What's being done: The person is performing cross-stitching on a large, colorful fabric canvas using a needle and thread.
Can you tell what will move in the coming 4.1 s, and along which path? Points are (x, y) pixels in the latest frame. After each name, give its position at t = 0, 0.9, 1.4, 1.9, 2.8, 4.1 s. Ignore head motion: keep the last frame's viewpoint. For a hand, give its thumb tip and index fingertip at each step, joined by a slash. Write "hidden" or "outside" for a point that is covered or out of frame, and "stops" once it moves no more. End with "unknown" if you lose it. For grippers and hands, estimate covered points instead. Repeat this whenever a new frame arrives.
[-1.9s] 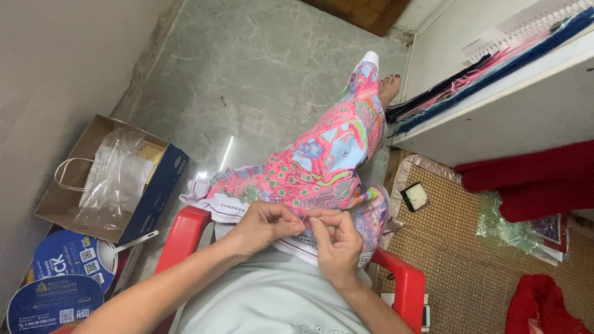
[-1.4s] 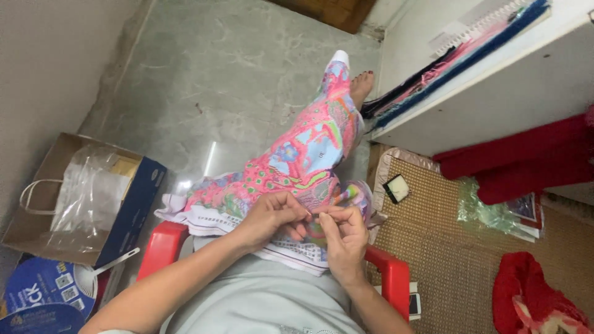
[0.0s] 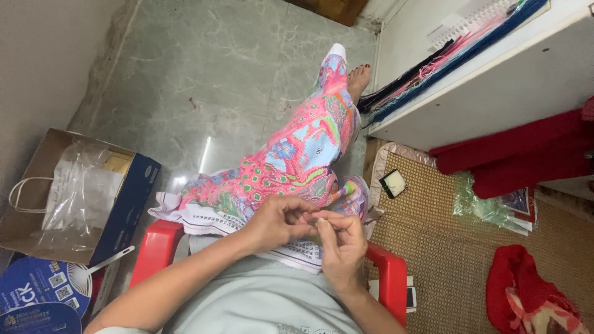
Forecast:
needle with pink thread: (311, 216) (297, 219) (291, 223) (282, 228) (305, 221) (308, 220)
left hand: (316, 232)/(317, 214) (255, 202)/(250, 197) (275, 229)/(271, 232) (280, 240)/(280, 236) (308, 242)/(308, 222) (301, 230)/(308, 221)
right hand: (322, 222)/(327, 225) (314, 223)/(320, 227) (306, 224)/(311, 226) (291, 227)/(299, 231) (317, 225)/(323, 228) (317, 224)/(322, 228)

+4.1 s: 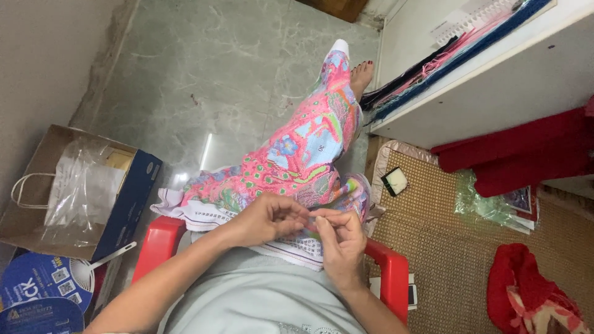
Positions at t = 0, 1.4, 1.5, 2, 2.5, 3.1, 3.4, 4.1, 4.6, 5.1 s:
needle with pink thread: (311, 217) (295, 222) (288, 222) (286, 226) (296, 218) (311, 216) (317, 217) (321, 217) (319, 215) (316, 216)
left hand: (304, 227)/(311, 218) (279, 237)/(274, 231) (277, 240)/(278, 227) (280, 241)/(282, 241) (278, 225)/(287, 227) (315, 226)/(311, 218) (318, 221)/(317, 223) (320, 220)/(320, 223) (319, 222)/(321, 225) (307, 219)/(315, 219)
right hand: (321, 221)/(326, 224) (311, 224)/(317, 227) (302, 224)/(308, 227) (296, 223)/(301, 227) (309, 217)/(315, 222) (321, 222)/(327, 226) (327, 223)/(332, 230) stops

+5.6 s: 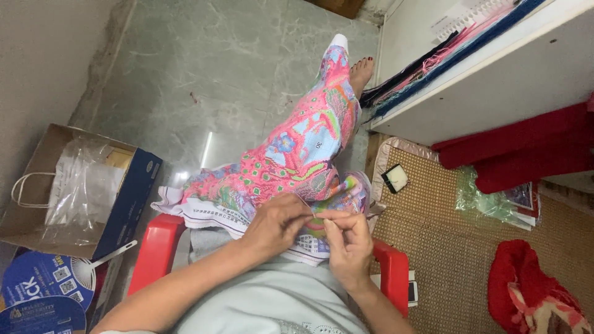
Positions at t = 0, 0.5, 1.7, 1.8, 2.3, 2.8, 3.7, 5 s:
colorful cross-stitch canvas: (286, 171) (286, 171) (286, 171) (286, 171) (286, 171) (286, 171) (300, 174) (289, 179)
needle with pink thread: (313, 214) (294, 204) (263, 228) (233, 246) (283, 227) (309, 204) (318, 207) (314, 207)
left hand: (308, 216)/(312, 215) (288, 209)/(288, 212) (256, 219)/(257, 217) (225, 234)/(223, 232) (268, 235)/(277, 228) (301, 219)/(297, 223) (296, 196)/(302, 197) (307, 218)/(314, 206)
right hand: (329, 223)/(334, 229) (335, 282)/(345, 282) (392, 217)/(393, 217) (394, 206)/(394, 206) (406, 188)/(408, 185) (311, 210)/(308, 206) (327, 214)/(324, 211) (326, 211)/(318, 204)

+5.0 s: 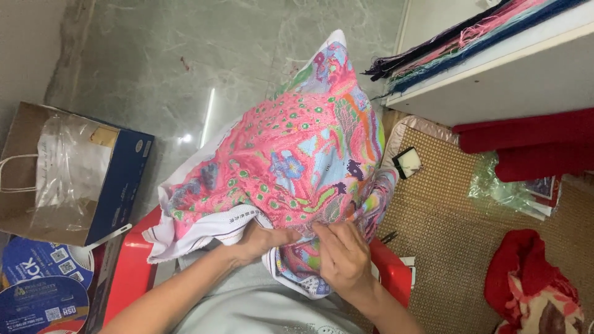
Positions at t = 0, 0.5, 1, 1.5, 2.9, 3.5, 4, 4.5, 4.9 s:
needle with pink thread: (311, 225) (311, 226) (313, 229) (312, 227) (313, 227) (309, 229) (301, 240) (306, 248) (298, 257)
left hand: (302, 235)/(312, 217) (303, 233)/(314, 215) (300, 232)/(295, 229) (304, 232)/(313, 225) (309, 231)/(318, 215) (292, 233)/(313, 232) (305, 237)/(309, 229) (305, 238)/(313, 227) (306, 238)/(313, 223)
right hand: (325, 231)/(315, 224) (324, 235)/(313, 226) (319, 241)/(314, 229) (326, 232)/(316, 226) (327, 225)/(314, 224) (308, 238)/(308, 234) (291, 266)/(295, 262) (293, 280)/(297, 283) (274, 304)/(279, 310)

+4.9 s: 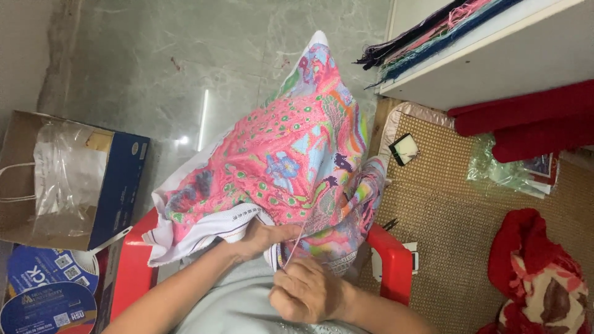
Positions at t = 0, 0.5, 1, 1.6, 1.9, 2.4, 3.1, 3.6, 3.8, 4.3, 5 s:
colorful cross-stitch canvas: (283, 167) (282, 168) (282, 168) (283, 168) (283, 168) (283, 167) (300, 165) (294, 164) (294, 164) (301, 153) (300, 160)
needle with pink thread: (296, 245) (337, 222) (314, 225) (311, 222) (309, 220) (308, 219) hidden hidden hidden hidden hidden
left hand: (303, 227)/(310, 212) (302, 225)/(303, 207) (304, 225)/(315, 208) (303, 224)/(311, 206) (303, 226)/(315, 215) (300, 228)/(309, 219) (319, 201)/(303, 177) (270, 249)/(258, 266) (284, 219)/(292, 195) (326, 193)/(324, 187) (298, 214)/(307, 190)
right hand: (275, 292)/(280, 297) (351, 230)/(347, 228) (327, 227)/(318, 223) (325, 224)/(316, 219) (322, 226)/(311, 221) (314, 222)/(312, 215) (302, 228)/(305, 199) (303, 209)/(308, 189) (309, 214)/(315, 197) (331, 219)/(337, 206) (335, 220)/(339, 214)

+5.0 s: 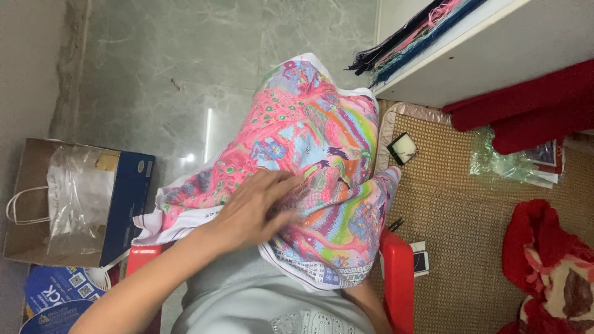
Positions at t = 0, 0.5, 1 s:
colorful cross-stitch canvas: (297, 167) (290, 167) (282, 123)
left hand: (293, 216)/(300, 194) (302, 222)/(301, 215) (301, 148)/(290, 158)
right hand: (335, 223)/(339, 217) (329, 188)/(332, 188) (337, 167)/(337, 173)

